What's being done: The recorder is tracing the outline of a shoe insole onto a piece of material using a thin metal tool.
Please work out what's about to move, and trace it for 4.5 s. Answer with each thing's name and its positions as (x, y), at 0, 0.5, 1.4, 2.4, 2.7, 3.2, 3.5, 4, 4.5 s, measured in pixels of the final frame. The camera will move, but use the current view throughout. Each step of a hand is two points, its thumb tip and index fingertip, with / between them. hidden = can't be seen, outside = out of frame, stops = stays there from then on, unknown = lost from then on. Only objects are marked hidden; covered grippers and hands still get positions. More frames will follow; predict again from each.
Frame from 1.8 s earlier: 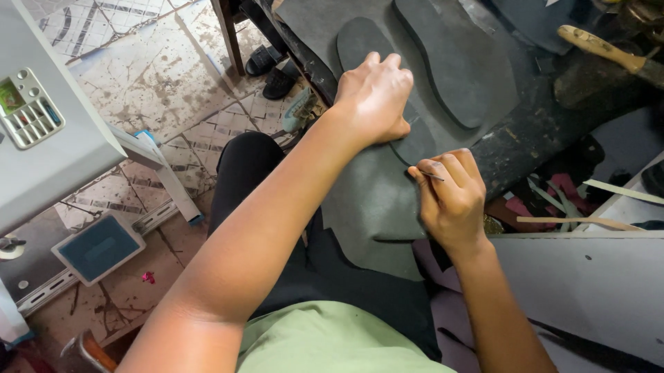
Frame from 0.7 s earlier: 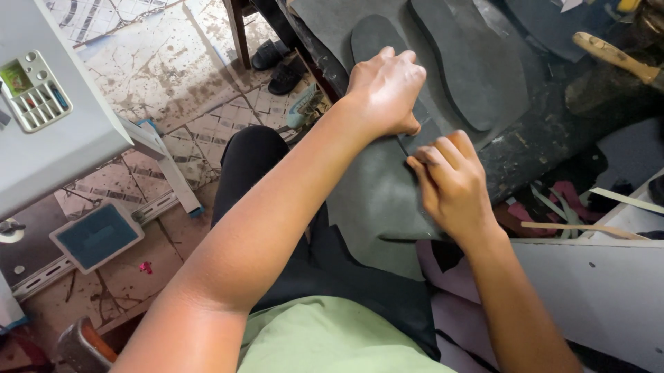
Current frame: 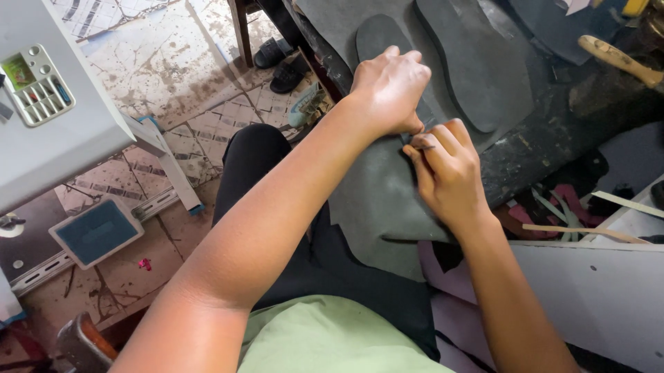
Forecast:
thin metal tracing tool: (418, 146) (477, 118) (427, 133) (386, 115) (397, 135) (390, 120) (388, 108) (398, 133) (393, 110)
left hand: (414, 128)/(412, 89) (404, 101)/(410, 95) (392, 109)/(406, 97) (391, 107)/(405, 95) (390, 111)/(405, 96) (391, 111)/(406, 96) (387, 118)/(407, 94) (392, 111)/(407, 96) (391, 108)/(405, 95)
right hand: (406, 149)/(413, 146) (450, 117)/(450, 123) (416, 141)/(415, 138) (399, 132)/(389, 121) (410, 151)/(401, 141) (401, 139)/(395, 129) (396, 127)/(392, 118) (406, 150)/(401, 140) (394, 124)/(390, 115)

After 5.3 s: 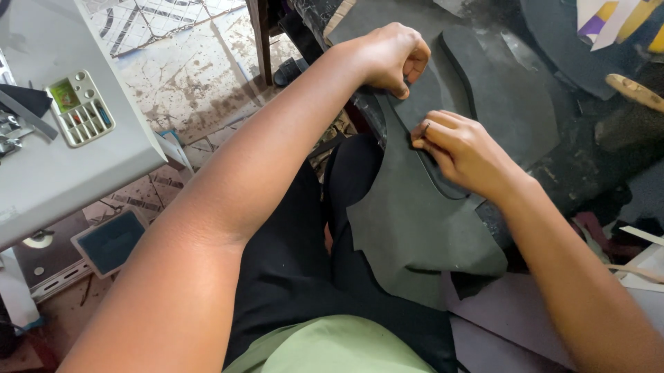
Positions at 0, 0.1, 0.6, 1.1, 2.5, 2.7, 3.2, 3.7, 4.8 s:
thin metal tracing tool: (421, 131) (414, 124) (402, 103) (423, 142) (390, 91) (398, 109) (383, 82) (381, 81) (387, 95)
left hand: (402, 95)/(406, 78) (401, 95)/(407, 78) (402, 100)/(405, 75) (401, 96)/(405, 77) (391, 71)/(408, 70) (392, 79)/(408, 76) (389, 66)/(410, 64) (385, 71)/(406, 67) (384, 68)/(407, 76)
right hand: (418, 144)/(421, 139) (413, 139)/(417, 135) (402, 121)/(403, 116) (431, 157)/(425, 153) (394, 106)/(391, 98) (401, 123)/(400, 116) (388, 95)/(388, 89) (388, 92)/(385, 85) (390, 108)/(389, 99)

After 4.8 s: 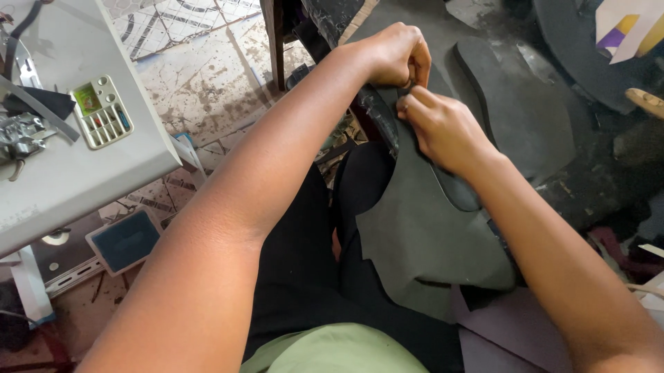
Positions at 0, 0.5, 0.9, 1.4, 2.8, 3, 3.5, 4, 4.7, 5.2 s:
thin metal tracing tool: (403, 104) (430, 145) (450, 172) (532, 179) (483, 226) (479, 225) (492, 228) (492, 228) (490, 217) (520, 220)
left hand: (399, 77)/(422, 85) (421, 110)/(416, 90) (435, 134)/(426, 90) (430, 138)/(430, 82) (443, 181)/(427, 124) stops
right hand: (405, 117)/(404, 108) (431, 161)/(428, 151) (448, 187)/(445, 175) (498, 182)/(497, 180) (467, 213)/(474, 204) (462, 213)/(470, 201) (472, 210)/(477, 209) (472, 212)/(477, 211) (471, 206)/(475, 209) (497, 206)/(499, 210)

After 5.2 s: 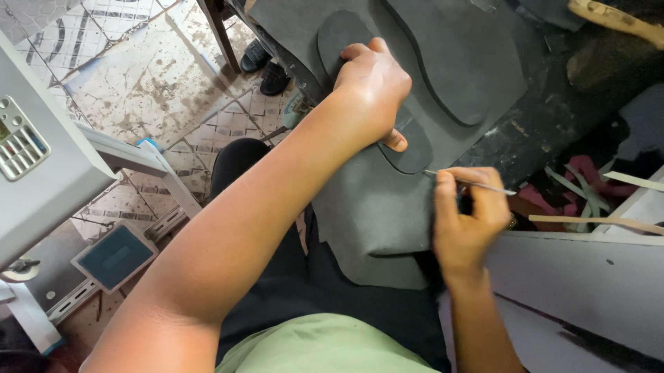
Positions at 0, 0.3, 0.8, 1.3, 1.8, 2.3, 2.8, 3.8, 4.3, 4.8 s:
thin metal tracing tool: (470, 182) (458, 183) (462, 177) (464, 175) (473, 156) (470, 155) (486, 142) (457, 123) (452, 106) (438, 92)
left hand: (396, 153)/(365, 96) (394, 156)/(360, 100) (394, 158)/(360, 99) (396, 156)/(361, 98) (393, 154)/(357, 94) (389, 148)/(360, 99) (397, 145)/(372, 66) (414, 135)/(400, 101) stops
right hand: (444, 172)/(447, 176) (434, 177)/(438, 175) (438, 172)/(441, 173) (439, 170)/(443, 169) (448, 152)/(452, 153) (445, 149)/(450, 147) (459, 138)/(461, 135) (438, 121)/(439, 119) (436, 105)/(435, 102) (425, 94)/(424, 92)

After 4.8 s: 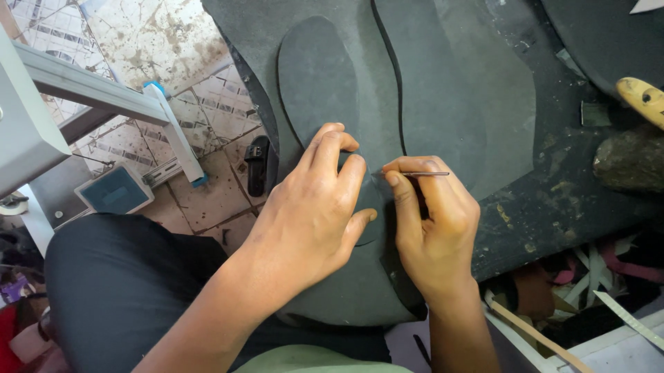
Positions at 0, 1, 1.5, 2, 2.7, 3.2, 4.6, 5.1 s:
thin metal tracing tool: (413, 173) (422, 215) (427, 223) (429, 227) (425, 214) (407, 156) (389, 90) (438, 46)
left hand: (367, 218)/(357, 172) (373, 212)/(360, 158) (376, 209)/(357, 158) (377, 211)/(360, 160) (378, 214)/(365, 160) (372, 217)/(363, 162) (332, 200)/(356, 170) (326, 188)/(354, 162)
right hand: (395, 171)/(394, 168) (406, 207)/(403, 201) (408, 215)/(408, 212) (411, 219)/(411, 216) (414, 209)/(414, 209) (398, 162)/(396, 161) (381, 99)/(379, 104) (406, 51)/(403, 54)

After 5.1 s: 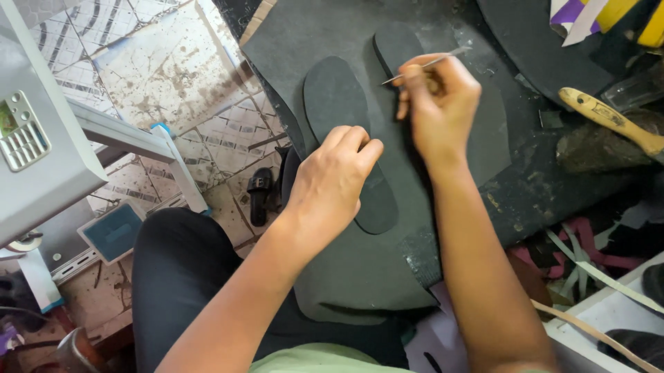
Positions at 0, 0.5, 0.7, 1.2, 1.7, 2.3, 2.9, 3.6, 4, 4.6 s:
thin metal tracing tool: (424, 66) (428, 66) (413, 70) (399, 87) (395, 88) (393, 101) (394, 98) (369, 41) (377, 60) (365, 49)
left hand: (348, 176)/(371, 152) (356, 162)/(353, 102) (356, 164)/(356, 101) (359, 159)/(358, 96) (358, 158)/(358, 94) (356, 154)/(358, 96) (357, 161)/(356, 100) (359, 157)/(357, 104) (353, 156)/(353, 104) (349, 157)/(350, 103)
right hand: (402, 71)/(400, 73) (417, 65)/(420, 61) (401, 70)/(398, 73) (387, 91)/(389, 93) (386, 94)/(385, 95) (384, 108)/(383, 104) (389, 103)/(386, 102) (365, 48)/(366, 50) (371, 72)/(369, 69) (359, 62)/(357, 58)

